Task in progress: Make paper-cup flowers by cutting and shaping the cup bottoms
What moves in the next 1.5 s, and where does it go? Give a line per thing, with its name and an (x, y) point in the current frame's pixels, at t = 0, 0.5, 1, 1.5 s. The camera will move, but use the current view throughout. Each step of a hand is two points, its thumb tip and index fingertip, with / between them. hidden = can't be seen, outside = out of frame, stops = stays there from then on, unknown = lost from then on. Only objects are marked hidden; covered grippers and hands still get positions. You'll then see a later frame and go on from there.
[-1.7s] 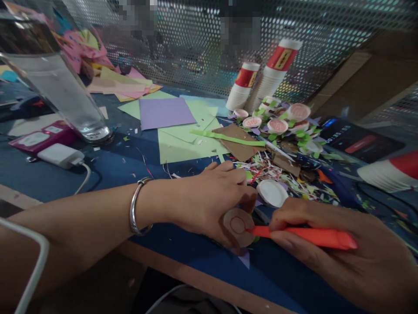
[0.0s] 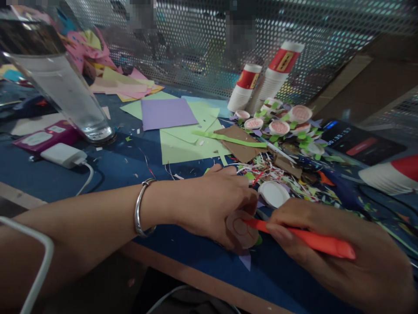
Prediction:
orange marker pen: (300, 236) (299, 236) (300, 236) (289, 235)
right hand: (271, 225)/(272, 238) (269, 224)/(270, 236) (269, 223)/(270, 235) (262, 225)/(263, 230)

